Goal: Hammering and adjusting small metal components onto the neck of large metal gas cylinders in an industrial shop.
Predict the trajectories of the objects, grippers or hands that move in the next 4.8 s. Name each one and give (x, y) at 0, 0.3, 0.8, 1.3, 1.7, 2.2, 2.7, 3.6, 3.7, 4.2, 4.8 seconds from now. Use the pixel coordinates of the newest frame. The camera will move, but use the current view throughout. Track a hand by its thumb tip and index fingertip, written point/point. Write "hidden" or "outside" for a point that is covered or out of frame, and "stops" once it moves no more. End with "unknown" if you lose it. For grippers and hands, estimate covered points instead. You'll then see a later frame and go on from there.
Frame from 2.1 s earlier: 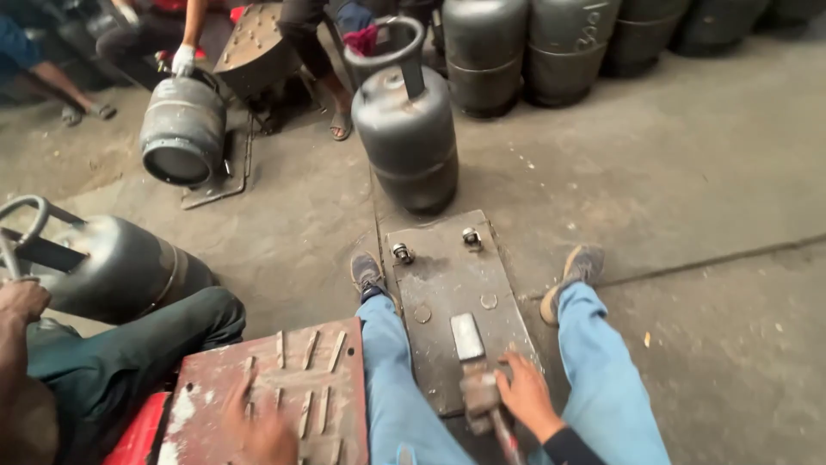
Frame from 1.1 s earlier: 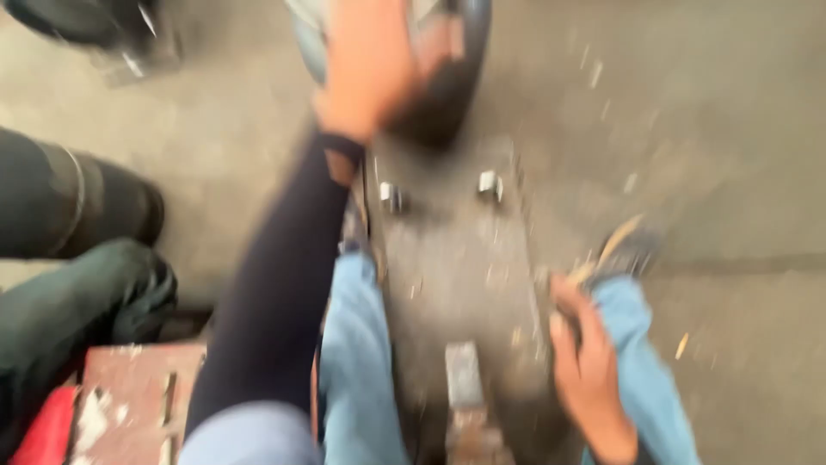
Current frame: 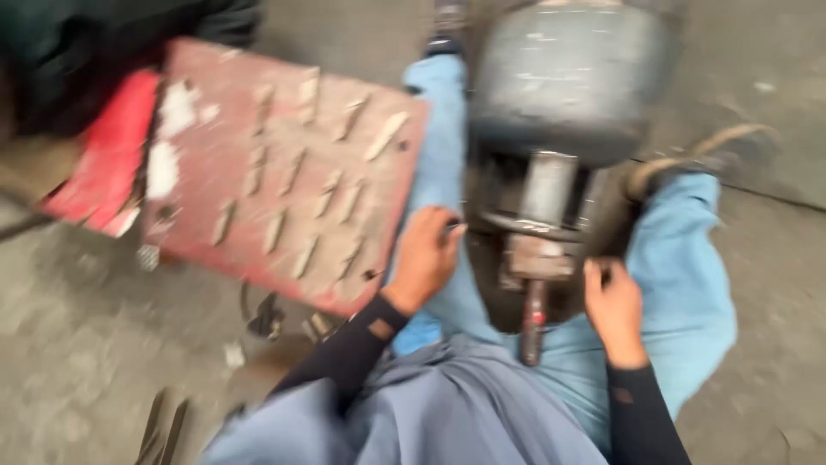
grey gas cylinder marked 999: (568, 84) (568, 84) (568, 84) (568, 84) (568, 84) (568, 84) (568, 84) (596, 68) (578, 71) (559, 57) (585, 72)
short hammer with red-marked handle: (537, 284) (548, 282) (597, 266) (623, 216) (566, 274) (572, 278) (743, 266) (524, 278) (524, 278) (524, 278) (536, 287)
small steel stamping punch: (350, 258) (347, 271) (583, 171) (555, 201) (349, 252) (348, 263) stops
small steel stamping punch: (306, 257) (306, 257) (306, 257) (306, 257) (306, 257) (554, 186) (569, 181) (306, 260) stops
small steel stamping punch: (386, 136) (386, 136) (386, 136) (386, 136) (386, 136) (386, 136) (386, 136) (386, 136) (386, 136) (386, 136) (400, 150)
left hand: (444, 226)/(441, 217) (348, 272)/(341, 257) (574, 183)/(575, 168) (545, 211)/(557, 197) (338, 269)/(328, 247) (555, 197)/(557, 181) (565, 192)/(574, 178) (483, 167)/(487, 177) (458, 191)/(464, 198) (554, 156)/(524, 154) (388, 167)/(389, 156)
right hand: (584, 255)/(587, 255) (538, 280)/(549, 290) (587, 276)/(594, 271) (600, 270)/(608, 268) (553, 289)/(572, 283) (572, 286)/(581, 290) (668, 233)/(649, 235) (581, 164)/(591, 178) (581, 151)/(593, 165) (583, 166)/(560, 178) (530, 307)/(544, 301)

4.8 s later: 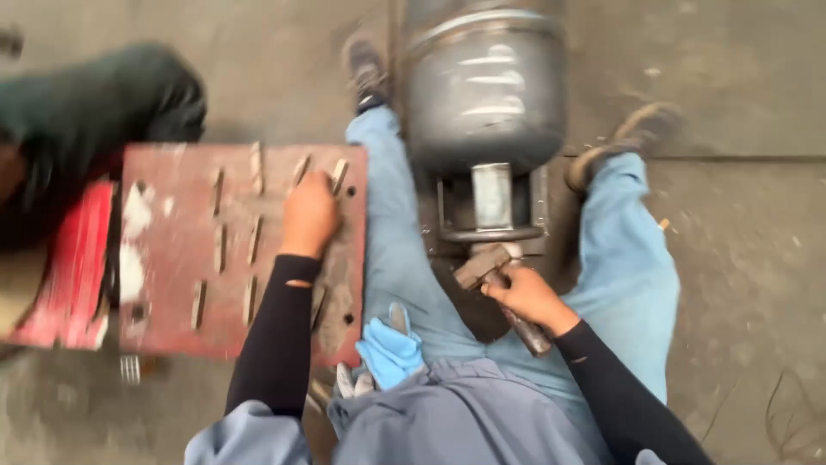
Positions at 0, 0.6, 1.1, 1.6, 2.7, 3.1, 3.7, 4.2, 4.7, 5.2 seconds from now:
short hammer with red-marked handle: (496, 278) (544, 264) (605, 193) (532, 246) (534, 189) (546, 253) (549, 260) (529, 198) (538, 247) (523, 254)
small steel stamping punch: (337, 178) (502, 163) (504, 177) (344, 180) stops
small steel stamping punch: (302, 168) (302, 168) (302, 168) (300, 170) (499, 163) (301, 176) (313, 167) stops
small steel stamping punch: (257, 168) (257, 168) (257, 168) (257, 168) (257, 168) (264, 161) (510, 171) (506, 185) (278, 158) (278, 158)
small steel stamping punch: (217, 191) (217, 191) (217, 191) (217, 191) (217, 191) (217, 191) (217, 191) (217, 191) (218, 180) (502, 168)
left hand: (328, 196)/(326, 186) (509, 167)/(510, 153) (495, 187)/(502, 172) (312, 185)/(300, 162) (472, 174)/(477, 154) (292, 177)/(271, 155) (518, 177)/(515, 163) (503, 191)/(507, 177) (236, 188)/(216, 173) (517, 179)/(514, 167)
right hand: (488, 296)/(501, 288) (543, 267)/(555, 266) (531, 212)/(537, 198) (527, 260)/(545, 253) (539, 216)/(549, 219) (537, 259)/(555, 250) (552, 267)/(565, 266) (552, 221)/(561, 224) (532, 270)/(547, 260) (529, 266)/(546, 258)

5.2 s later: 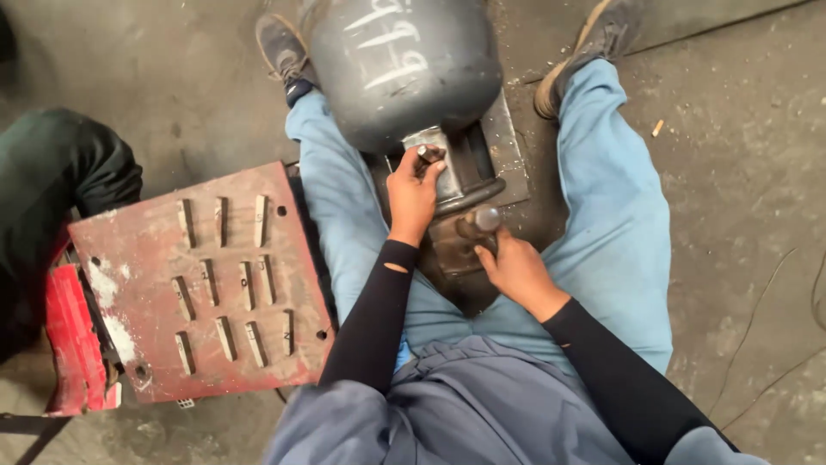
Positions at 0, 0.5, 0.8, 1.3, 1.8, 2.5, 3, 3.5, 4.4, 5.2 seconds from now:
grey gas cylinder marked 999: (407, 67) (407, 67) (407, 67) (407, 67) (407, 67) (407, 67) (407, 67) (407, 67) (407, 67) outside
short hammer with red-marked handle: (481, 230) (472, 178) (452, 163) (613, 238) (509, 203) (479, 233) (483, 241) (531, 229) (479, 258) (474, 236)
small steel stamping punch: (423, 154) (436, 159) (435, 153) (440, 164) (429, 163) (133, 193) (171, 215) stops
small steel stamping punch: (267, 279) (267, 279) (267, 279) (267, 279) (267, 279) (267, 279) (271, 252) (446, 163) (288, 258) (307, 241)
left hand: (439, 163)/(433, 151) (442, 168)/(439, 157) (444, 168)/(438, 156) (444, 168)/(439, 157) (437, 164)/(433, 155) (162, 202)/(151, 195) (284, 265)/(266, 249) (454, 167)/(448, 155) (298, 272)/(281, 257) (488, 83)/(476, 80)
right hand: (479, 248)/(498, 233) (484, 221)/(502, 222) (478, 198)/(498, 189) (492, 199)/(497, 193) (506, 216)/(525, 215) (507, 242)/(525, 226) (496, 255)/(514, 244) (517, 243)/(531, 250) (492, 239)/(514, 244) (547, 67)/(521, 64)

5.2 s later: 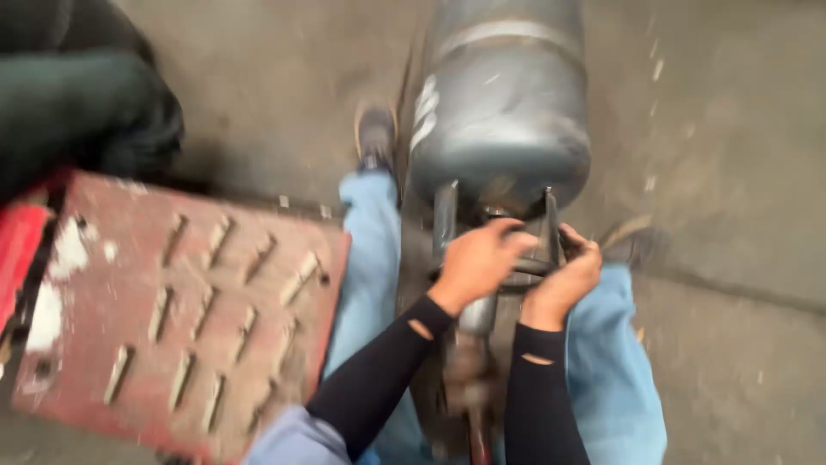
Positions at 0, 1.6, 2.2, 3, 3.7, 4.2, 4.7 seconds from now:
grey gas cylinder marked 999: (501, 110) outside stops
small steel stamping punch: (285, 341) (285, 341) (285, 341) (285, 341) (285, 341) (285, 341) (314, 317)
left hand: (536, 239)/(520, 223) (117, 137)/(113, 133) (178, 334)/(168, 329) (167, 306)/(139, 299) (238, 285)/(218, 276) (288, 313)/(269, 310) (303, 302)/(289, 297)
right hand: (588, 234)/(562, 218) (559, 307)/(561, 295) (562, 309)/(554, 302) (562, 320)/(554, 311) (557, 324)/(550, 315) (553, 324)/(551, 313) (552, 319)/(553, 310)

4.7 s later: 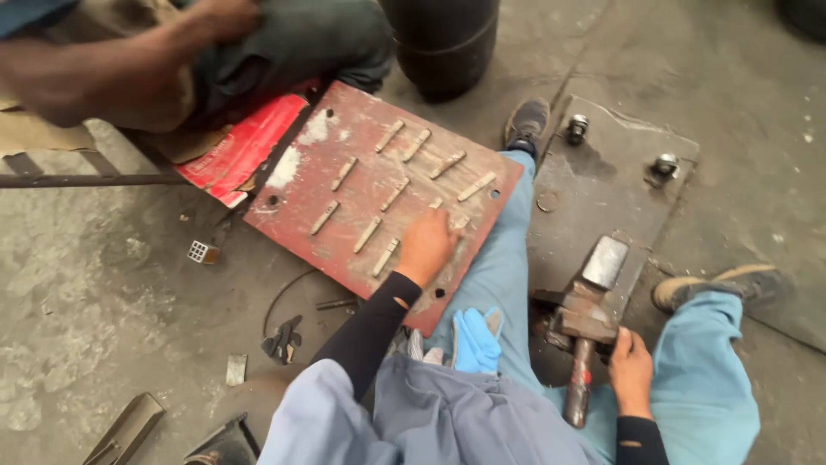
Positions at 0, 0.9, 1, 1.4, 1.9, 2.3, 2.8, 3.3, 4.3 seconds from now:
left hand: (440, 224)/(432, 216) (399, 162)/(386, 153) (411, 159)/(400, 151) (395, 136)/(382, 127) (399, 177)/(385, 163) (413, 205)/(400, 193) (442, 228)/(427, 218) (423, 278)/(410, 264) (387, 333)/(373, 306)
right hand: (622, 328)/(620, 329) (621, 331)/(618, 332) (620, 331)/(618, 331) (621, 331)/(616, 332) (620, 332)/(615, 333) (615, 333)/(616, 334) (610, 340)/(613, 339) (600, 344)/(608, 343) (556, 345)/(590, 341)

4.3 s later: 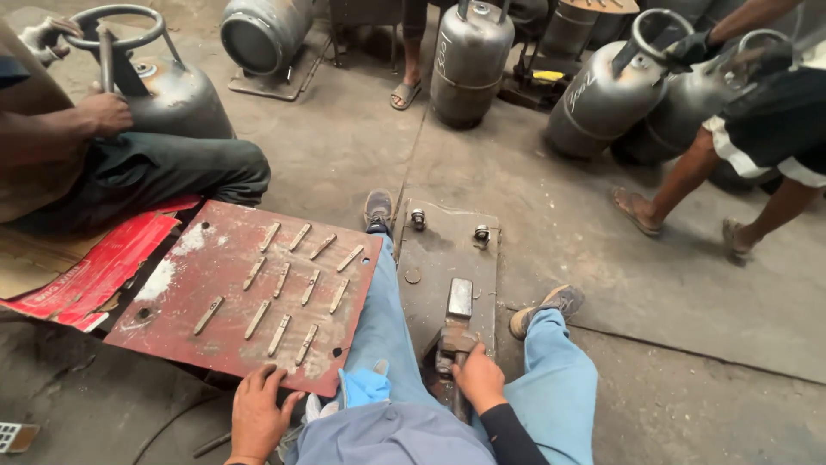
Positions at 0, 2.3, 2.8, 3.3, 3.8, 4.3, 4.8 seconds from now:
right hand: (454, 368)/(478, 355) (472, 360)/(477, 345) (472, 358)/(476, 343) (471, 359)/(476, 343) (472, 357)/(478, 342) (482, 354)/(485, 339) (483, 352)/(487, 339)

